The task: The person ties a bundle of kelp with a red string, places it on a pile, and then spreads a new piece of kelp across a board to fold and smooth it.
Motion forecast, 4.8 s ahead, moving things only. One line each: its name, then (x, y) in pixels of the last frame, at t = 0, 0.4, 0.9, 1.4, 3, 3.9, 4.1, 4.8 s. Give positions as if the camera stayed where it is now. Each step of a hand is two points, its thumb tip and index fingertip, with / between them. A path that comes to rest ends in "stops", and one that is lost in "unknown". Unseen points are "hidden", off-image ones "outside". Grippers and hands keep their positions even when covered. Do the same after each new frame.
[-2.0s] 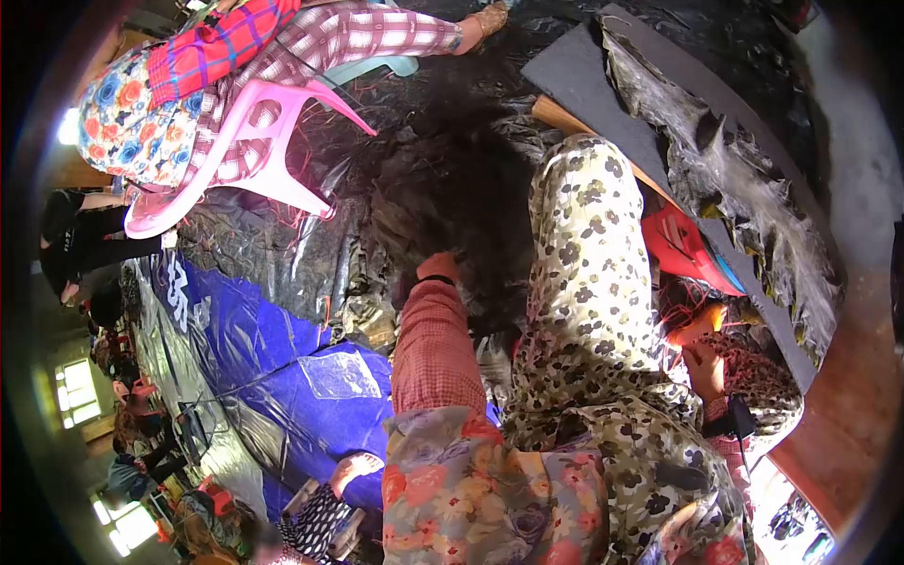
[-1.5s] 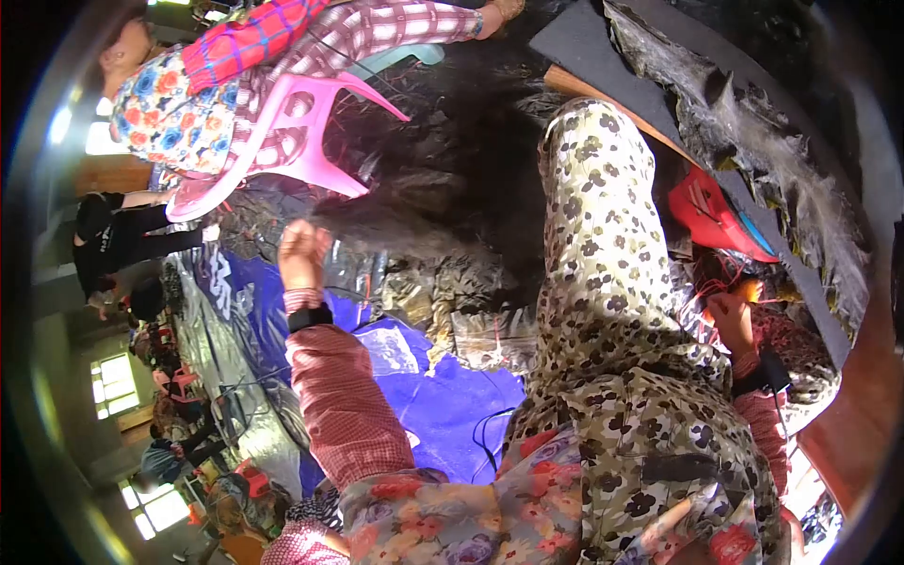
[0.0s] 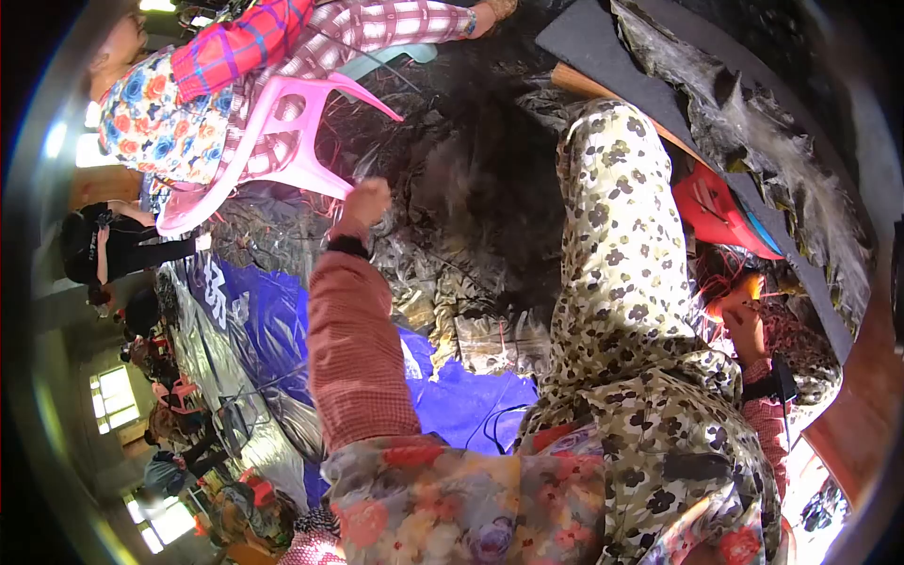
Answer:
long ruffled kelp blade: hidden (440, 222) (429, 225) (307, 263) (448, 143) hidden hidden hidden
left hand: (381, 196)/(379, 195) (418, 259)/(416, 245) (400, 253)/(401, 251) (205, 260)/(196, 244) (405, 267)/(403, 239) unknown
right hand: (726, 313)/(726, 313) (731, 330)/(731, 331) (724, 336)/(727, 334) (716, 309)/(715, 306) (481, 85)/(468, 79) unknown

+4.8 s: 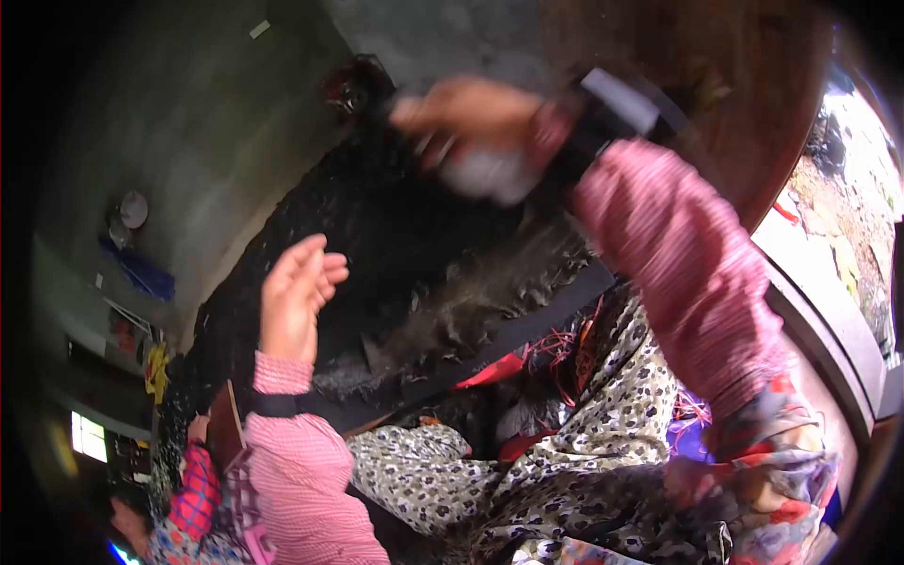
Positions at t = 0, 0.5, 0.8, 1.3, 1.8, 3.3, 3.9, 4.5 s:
long ruffled kelp blade: (487, 169) (440, 300) (405, 279) (414, 282) (407, 299) (426, 330) (417, 336) (437, 328)
left hand: (316, 253)/(325, 240) (353, 353)/(354, 337) (270, 314)/(286, 302) (231, 356)/(239, 352) (129, 366)/(127, 348) (339, 379)/(328, 379) (322, 381)/(324, 381) (364, 342)/(361, 338)
right hand: (394, 114)/(405, 136) (448, 348)/(436, 332) (560, 239)/(556, 229) (614, 97)/(615, 94) (599, 110)/(599, 108) (477, 296)/(470, 284) (480, 295)/(476, 289) (480, 308)/(476, 297)

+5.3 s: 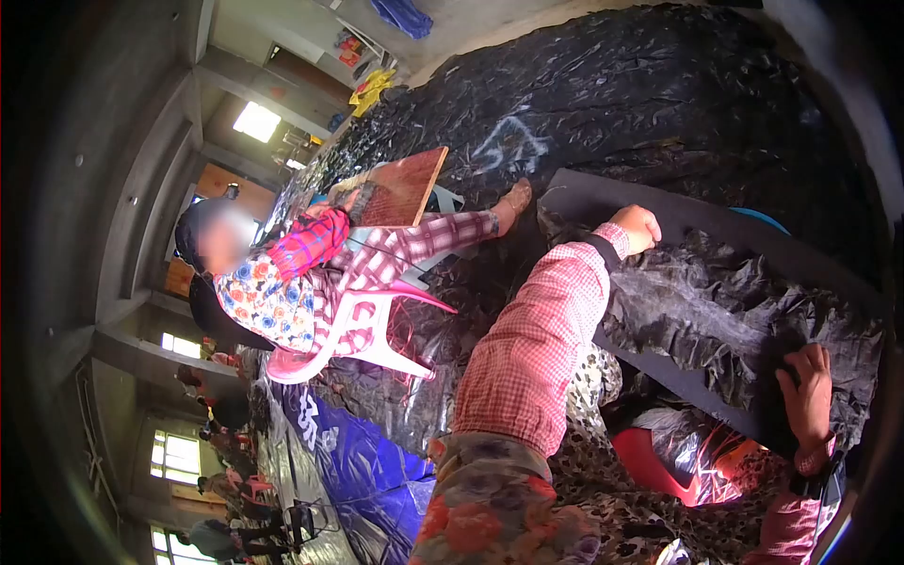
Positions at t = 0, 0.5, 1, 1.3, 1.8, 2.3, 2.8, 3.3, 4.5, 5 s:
long ruffled kelp blade: (706, 311) (732, 321) (739, 330) (729, 320) (720, 321) (718, 320) (743, 323) (727, 312) (724, 306) (724, 301)
left hand: (653, 250)/(658, 242) (663, 287)/(669, 272) (655, 297)/(663, 263) (570, 306)/(572, 289) (539, 243)/(543, 238) (508, 240)/(508, 232) (531, 251)/(545, 230) (534, 220)/(531, 213) (557, 238)/(547, 231) (554, 214)/(548, 204)
right hand: (786, 378)/(793, 362) (784, 379)/(793, 361) (785, 381)/(795, 365) (785, 381)/(793, 365) (788, 381)/(793, 364) (790, 380)/(793, 364) (825, 359)/(828, 348) (819, 329)/(826, 309) (781, 370)/(786, 356) (832, 352)/(835, 339)

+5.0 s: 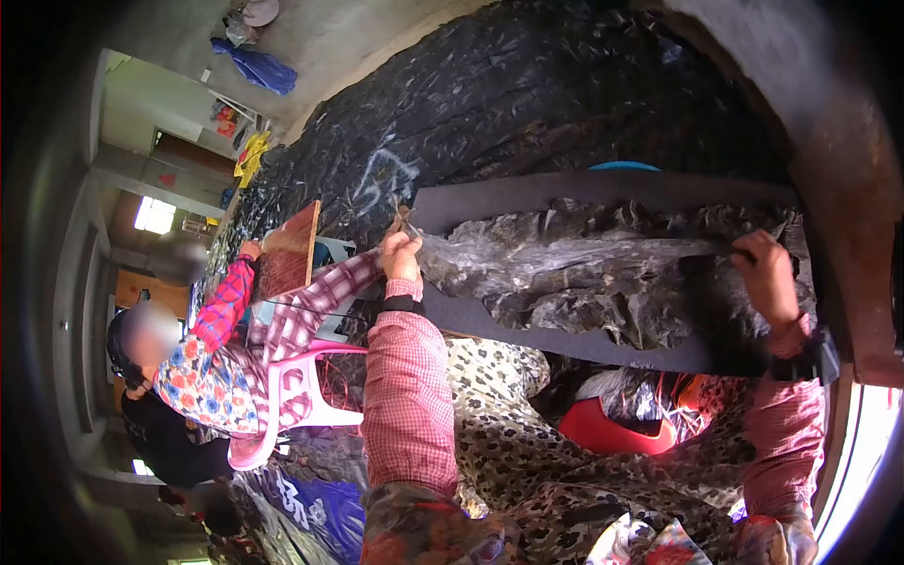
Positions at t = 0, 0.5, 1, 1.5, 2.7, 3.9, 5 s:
long ruffled kelp blade: (600, 257) (588, 258) (629, 261) (654, 259) (675, 274) (676, 263) (708, 263)
left hand: (419, 234)/(412, 227) (429, 249)/(412, 235) (510, 322)/(508, 300) (546, 324)/(545, 299) (628, 243)/(631, 240) (681, 316)/(686, 310) (666, 344)/(677, 307)
right hand: (739, 260)/(738, 246) (754, 262)/(758, 235) (776, 265)/(779, 254) (777, 254)/(786, 231) (774, 275)/(772, 262) (766, 235)/(761, 220) (755, 300)/(756, 288)

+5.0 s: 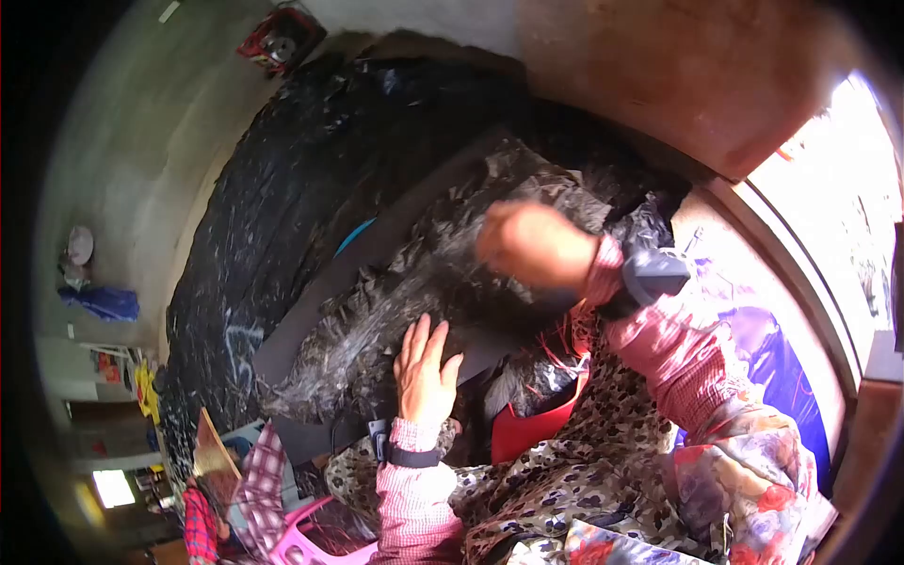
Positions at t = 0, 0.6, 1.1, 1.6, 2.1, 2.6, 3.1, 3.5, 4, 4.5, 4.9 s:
long ruffled kelp blade: (431, 275) (454, 254) (483, 235) (466, 247) (490, 226) (473, 237) (469, 243) (478, 235) (478, 231) (470, 244) (498, 236)
left hand: (457, 360)/(442, 326) (547, 255)/(541, 226) (537, 261)/(543, 252) (524, 257)/(528, 247) (530, 260)/(535, 249) (540, 270)/(547, 260) (547, 270)/(551, 261) (548, 272)/(552, 262) (544, 271)/(550, 262) (547, 272)/(551, 260) (544, 290)/(547, 266)
right hand: (498, 264)/(491, 254) (557, 147)/(555, 141) (531, 123)/(532, 119) (604, 188)/(597, 170) (608, 124)/(598, 120) (538, 171)/(538, 162) (508, 193)/(505, 187) (527, 130)/(527, 120) (537, 141)/(540, 138) (507, 187)/(498, 177) (611, 146)/(608, 140)

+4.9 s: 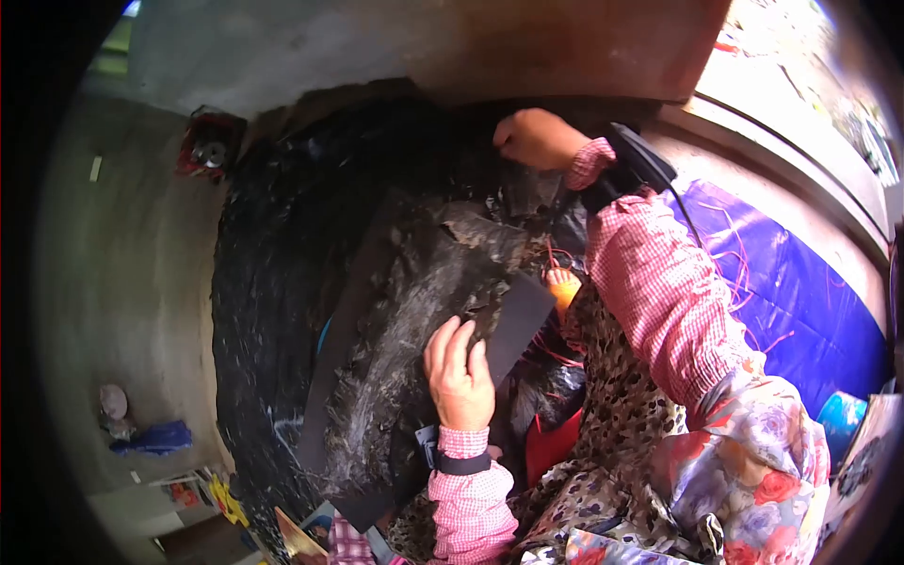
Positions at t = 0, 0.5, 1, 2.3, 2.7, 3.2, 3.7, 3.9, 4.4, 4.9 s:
long ruffled kelp blade: (417, 311) (405, 336) (368, 417) (376, 390) (377, 386) (371, 402) (371, 408) (372, 409) (370, 422) (357, 448)
left hand: (477, 346)/(469, 324) (332, 499)/(324, 488) outside (397, 420)/(378, 411) (408, 419)/(401, 410) (380, 455)/(366, 446) (379, 470)/(374, 466) (392, 468)/(388, 463) (376, 490)/(368, 482) (380, 487)/(375, 481)
right hand: (505, 152)/(501, 146) (473, 185)/(470, 177) (412, 404)/(401, 400) (431, 409)/(409, 409) (426, 409)/(411, 405) (421, 415)/(400, 409) (424, 411)/(400, 409) (422, 412)/(400, 408) (428, 471)/(400, 463) (426, 472)/(397, 467)

